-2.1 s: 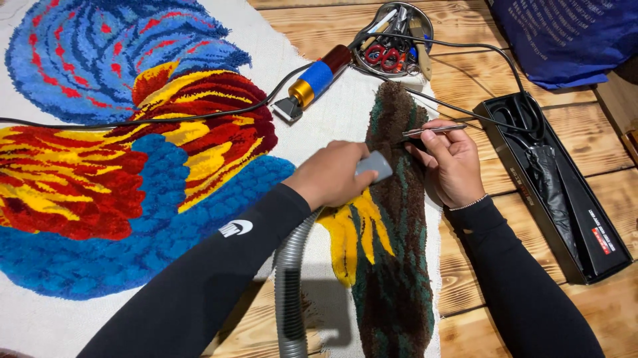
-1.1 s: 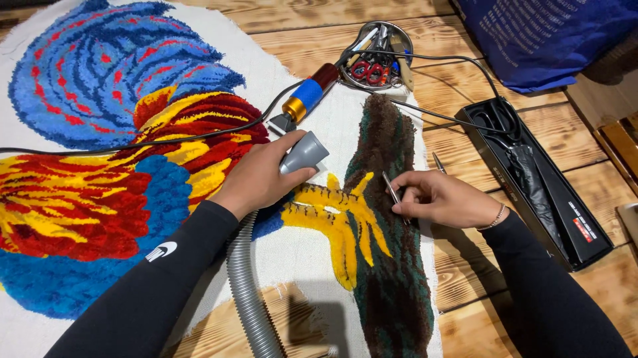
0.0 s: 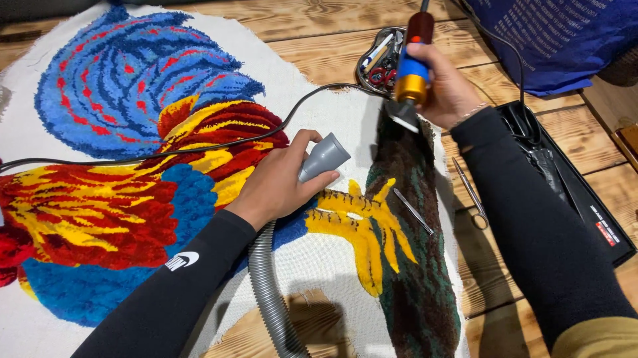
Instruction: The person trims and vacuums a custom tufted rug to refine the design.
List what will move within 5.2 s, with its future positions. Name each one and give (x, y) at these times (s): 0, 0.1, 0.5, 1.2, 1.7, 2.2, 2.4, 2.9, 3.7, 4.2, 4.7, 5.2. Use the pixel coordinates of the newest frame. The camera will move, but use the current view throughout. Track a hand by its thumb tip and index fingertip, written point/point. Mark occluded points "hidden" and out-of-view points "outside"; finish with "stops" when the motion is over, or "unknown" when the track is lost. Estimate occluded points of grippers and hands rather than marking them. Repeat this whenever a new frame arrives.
red, blue and gold electric trimmer: (414, 70) (444, 85) (437, 129) (425, 120) (425, 128) (419, 130) (415, 132) (409, 134) (400, 137) (399, 137) (396, 140) (404, 138)
left hand: (336, 177)/(321, 142) (343, 179)/(329, 149) (357, 194)/(350, 170) (358, 200)/(348, 175) (357, 211)/(352, 184) (358, 214)/(355, 187) (356, 214)/(354, 187) (355, 216)/(352, 190) (355, 218)/(349, 192) stops
right hand: (410, 54)/(405, 61) (438, 63)/(429, 70) (428, 103)/(424, 120) (423, 133)/(418, 123) (407, 144)/(418, 115) (400, 145)/(413, 116) (397, 147)/(409, 120) (391, 149)/(400, 117) (383, 152)/(391, 124) (382, 153)/(391, 126) (380, 155)/(388, 130) (387, 151)/(397, 129)

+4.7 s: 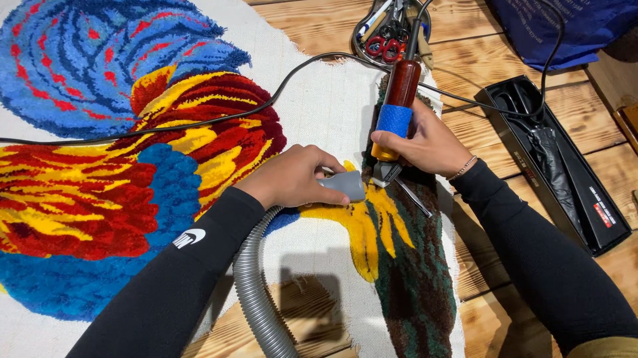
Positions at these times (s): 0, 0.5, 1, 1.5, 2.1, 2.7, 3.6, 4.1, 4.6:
gray ribbed vacuum hose: (246, 249) (245, 249) (241, 247) (241, 246) (240, 247) (241, 247) (279, 234) (291, 228) (260, 243)
red, blue and gold electric trimmer: (394, 120) (402, 119) (401, 128) (410, 137) (408, 141) (416, 140) (441, 115) (435, 102) (472, 92)
metal tweezers: (414, 197) (414, 197) (414, 197) (414, 197) hidden hidden (404, 163) (391, 122) (385, 163)
left hand: (345, 207)/(341, 178) (343, 207)/(340, 178) (339, 206)/(338, 179) (337, 206)/(339, 177) (338, 206)/(339, 177) (338, 205)/(339, 175) (356, 177)/(349, 168) (362, 173)/(373, 162) (350, 225)/(372, 223)
right hand: (375, 137)/(384, 110) (383, 133)/(394, 109) (380, 144)/(392, 106) (385, 148)/(406, 128) (385, 153)/(406, 127) (393, 148)/(415, 134) (448, 101)/(404, 111) (459, 84)/(404, 84) (500, 77)/(450, 80)

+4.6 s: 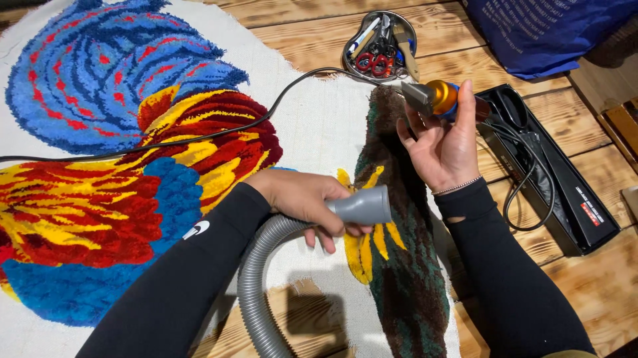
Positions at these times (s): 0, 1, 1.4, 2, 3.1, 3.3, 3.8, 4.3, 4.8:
gray ribbed vacuum hose: (258, 249) (258, 253) (247, 252) (238, 249) stops
red, blue and gold electric trimmer: (451, 101) (382, 108) (364, 118) (350, 120) (344, 119) (342, 123) (349, 120) (358, 124) (363, 126)
metal tweezers: (372, 166) (365, 233) stops
left hand: (342, 229)/(363, 227) (329, 175)/(326, 155) (326, 186)/(326, 165) (322, 190)/(325, 172) (322, 193)/(328, 179) stops
right hand: (474, 88)/(430, 91) (370, 122)/(374, 106) (355, 134)/(355, 115) (344, 141)/(338, 123) (338, 139)/(337, 127) (337, 144)/(334, 130) (339, 138)/(344, 127) (342, 141)/(347, 129) (347, 142)/(353, 125)

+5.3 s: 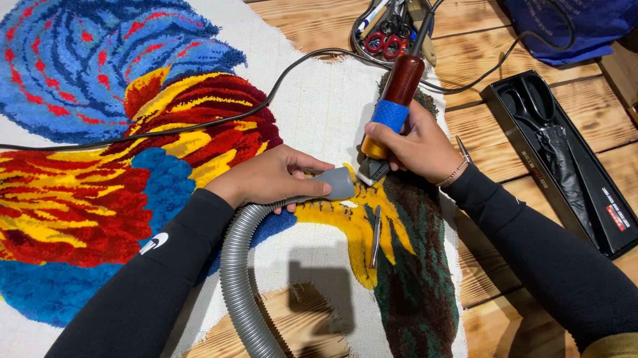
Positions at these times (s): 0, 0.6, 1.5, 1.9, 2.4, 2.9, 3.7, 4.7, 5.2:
gray ribbed vacuum hose: (235, 244) (235, 243) (234, 244) (234, 244) (237, 242) (252, 240) (234, 242) (225, 246) (225, 245)
red, blue and gold electric trimmer: (390, 116) (385, 123) (386, 125) (390, 127) (418, 114) (450, 98) (403, 108) (349, 117) (345, 116)
left hand: (327, 192)/(335, 173) (326, 192)/(335, 174) (327, 193)/(337, 176) (326, 193)/(336, 176) (327, 190)/(336, 172) (346, 167)/(336, 147) (334, 183)/(329, 167) (325, 194)/(335, 180) (324, 194)/(335, 179)
right hand: (369, 131)/(378, 114) (363, 137)/(374, 117) (364, 139)/(377, 115) (368, 137)/(381, 119) (390, 120)/(407, 116) (428, 98)/(435, 102) (388, 115)/(395, 110) (337, 138)/(335, 118) (334, 140)/(333, 124)

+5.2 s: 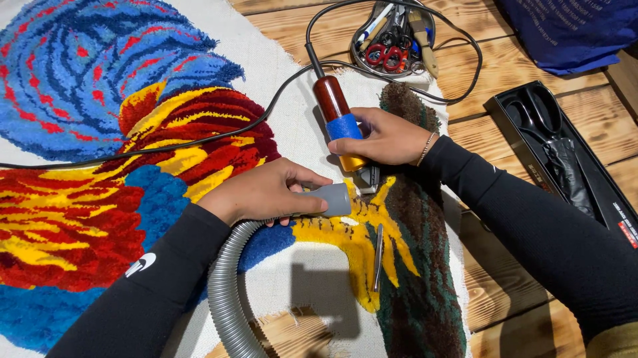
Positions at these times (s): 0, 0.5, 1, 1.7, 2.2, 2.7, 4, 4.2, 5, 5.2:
gray ribbed vacuum hose: (225, 259) (224, 260) (224, 260) (222, 260) (245, 255) (230, 268) (226, 270) stops
red, blue and gold electric trimmer: (343, 129) (341, 131) (344, 136) (353, 129) (402, 96) (396, 111) (375, 134) (373, 135) (368, 133) (365, 133)
left hand: (323, 207)/(334, 192) (324, 208)/(334, 191) (322, 209)/(333, 192) (321, 209)/(333, 191) (331, 195)/(338, 174) (317, 214)/(320, 194) (311, 217)/(318, 198) stops
right hand: (333, 153)/(332, 137) (332, 152)/(334, 140) (332, 159)/(335, 140) (342, 147)/(345, 135) (389, 92)/(385, 89) (402, 114)/(399, 112) (366, 134)/(368, 122) (365, 136)/(367, 123) (360, 135)/(359, 120) (356, 134)/(356, 119)

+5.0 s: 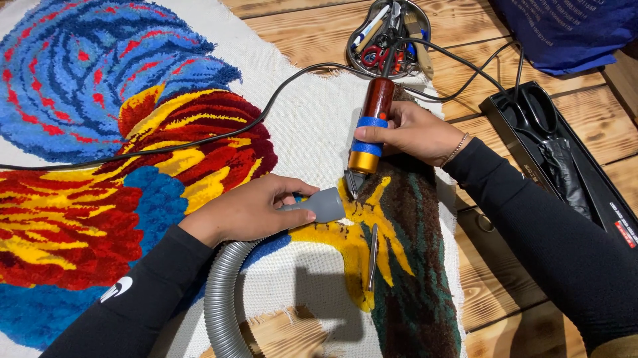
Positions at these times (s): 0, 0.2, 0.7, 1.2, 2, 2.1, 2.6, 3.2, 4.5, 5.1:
gray ribbed vacuum hose: (223, 271) (224, 271) (224, 271) (224, 271) (224, 272) (224, 272) (224, 272) (223, 272) (228, 271) (243, 268)
red, blue and gold electric trimmer: (371, 133) (367, 133) (362, 135) (364, 132) (366, 135) (367, 133) (365, 136) (366, 136) (382, 121) (443, 80)
left hand: (312, 220)/(320, 201) (312, 220)/(321, 200) (312, 221)/(321, 202) (313, 221)/(321, 201) (313, 221)/(320, 201) (314, 221)/(321, 201) (312, 221)/(321, 202) (313, 222)/(322, 202) (315, 219)/(324, 198) (330, 201)/(323, 179)
right hand: (362, 136)/(362, 120) (359, 134)/(359, 119) (353, 137)/(354, 122) (354, 134)/(355, 119) (358, 136)/(357, 123) (359, 135)/(357, 122) (359, 137)/(356, 123) (360, 136)/(357, 122) (376, 124)/(371, 112) (444, 51)/(433, 64)

